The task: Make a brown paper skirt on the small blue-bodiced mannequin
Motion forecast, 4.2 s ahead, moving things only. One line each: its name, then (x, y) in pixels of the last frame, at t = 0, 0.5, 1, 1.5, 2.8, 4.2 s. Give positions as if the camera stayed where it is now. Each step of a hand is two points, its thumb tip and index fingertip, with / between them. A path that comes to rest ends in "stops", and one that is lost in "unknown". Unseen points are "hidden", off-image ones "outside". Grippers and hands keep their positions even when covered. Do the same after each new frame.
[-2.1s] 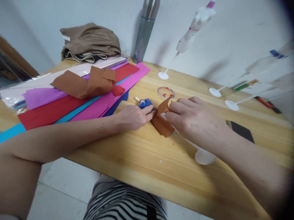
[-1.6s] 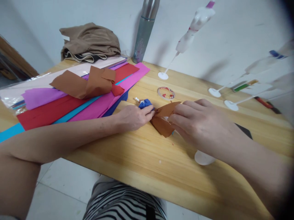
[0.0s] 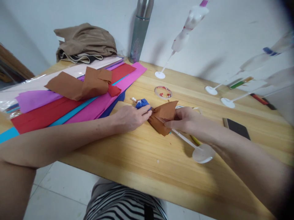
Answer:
small mannequin with blue bodice and brown paper skirt: (157, 116) (156, 116) (157, 117) (157, 117) (158, 110) (238, 87)
left hand: (139, 115)/(149, 112) (140, 115)/(149, 111) (139, 114)/(148, 112) (138, 114)/(149, 110) (139, 102)/(149, 100) (233, 107)/(199, 110)

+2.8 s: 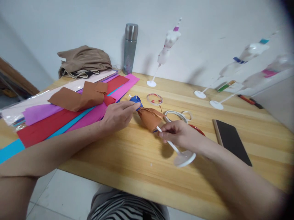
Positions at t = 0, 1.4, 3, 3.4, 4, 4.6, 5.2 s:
small mannequin with blue bodice and brown paper skirt: (148, 117) (201, 96) (200, 101) (193, 102) (197, 101) (178, 107) (172, 102)
left hand: (131, 110)/(140, 108) (198, 112)/(178, 115) (175, 112)/(165, 109) (173, 114)/(165, 116) (159, 96)/(155, 108) (150, 119)/(144, 124) (146, 112)/(140, 121)

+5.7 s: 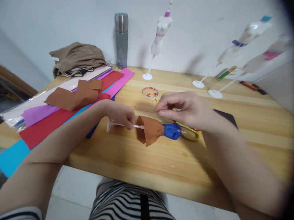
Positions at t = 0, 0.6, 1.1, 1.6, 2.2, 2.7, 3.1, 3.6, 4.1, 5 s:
left hand: (129, 130)/(123, 129) (137, 119)/(134, 121) (129, 126)/(128, 130) (136, 125)/(132, 127) (146, 121)/(144, 132) (155, 121)/(151, 132) (152, 127)/(148, 135) (150, 127)/(148, 134) (151, 127)/(149, 132) (149, 125)/(146, 131)
right hand: (161, 110)/(161, 115) (144, 123)/(145, 129) (156, 127)/(160, 132) (150, 124)/(147, 128) (156, 127)/(160, 132) (157, 132)/(160, 135) (158, 132)/(162, 136) (159, 131)/(165, 135) (164, 131)/(173, 134) (158, 125)/(154, 127)

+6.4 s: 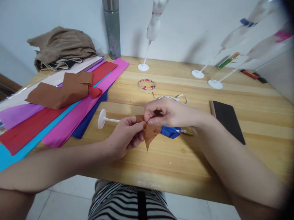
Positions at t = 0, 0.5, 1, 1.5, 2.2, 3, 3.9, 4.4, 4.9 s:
left hand: (146, 122)/(145, 129) (147, 123)/(142, 130) (147, 122)/(144, 128) (142, 112)/(141, 131) (145, 138)/(138, 147) (139, 133)/(128, 140) (140, 112)/(141, 127) (152, 122)/(146, 130) (152, 125)/(146, 132)
right hand: (150, 123)/(150, 124) (154, 124)/(157, 121) (149, 126)/(154, 123) (145, 125)/(153, 122) (155, 128)/(160, 127) (147, 107)/(144, 111) (152, 124)/(156, 122) (153, 128)/(155, 129) (155, 128)/(158, 128)

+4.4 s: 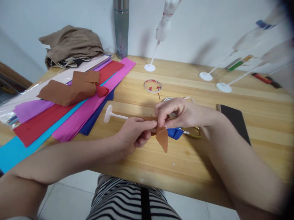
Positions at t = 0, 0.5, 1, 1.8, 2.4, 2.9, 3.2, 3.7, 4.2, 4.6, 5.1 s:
small mannequin with blue bodice and brown paper skirt: (160, 131) (160, 131) (161, 131) (163, 131) (157, 131) (156, 128) (156, 128) (156, 129) (156, 129) (155, 129) (153, 129)
left hand: (158, 123)/(152, 131) (157, 126)/(152, 133) (156, 127)/(151, 133) (157, 127)/(149, 134) (146, 128)/(142, 131) (143, 124)/(138, 132) (144, 123)/(138, 131) (142, 113)/(137, 134) (156, 141)/(145, 142) (146, 136)/(131, 140) (143, 126)/(130, 134)
right hand: (159, 129)/(161, 130) (162, 130)/(164, 129) (167, 131)/(168, 130) (170, 132)/(171, 131) (148, 123)/(142, 118) (147, 111)/(142, 109) (149, 117)/(142, 112) (149, 122)/(141, 115) (151, 124)/(141, 118) (148, 123)/(138, 114) (144, 118)/(137, 112)

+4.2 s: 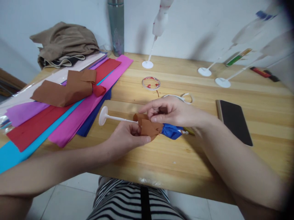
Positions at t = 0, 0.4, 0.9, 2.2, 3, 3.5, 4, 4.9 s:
left hand: (156, 141)/(145, 142) (145, 136)/(130, 140) (142, 126)/(128, 135) (136, 111)/(129, 133) (144, 120)/(134, 130) (141, 116)/(131, 128) (137, 112)/(131, 125) (139, 115)/(133, 122)
right hand: (150, 124)/(140, 117) (147, 122)/(136, 114) (143, 118)/(135, 111) (142, 116)/(133, 110) (142, 115)/(133, 111) (146, 114)/(137, 109) (159, 119)/(158, 120) (149, 115)/(160, 118)

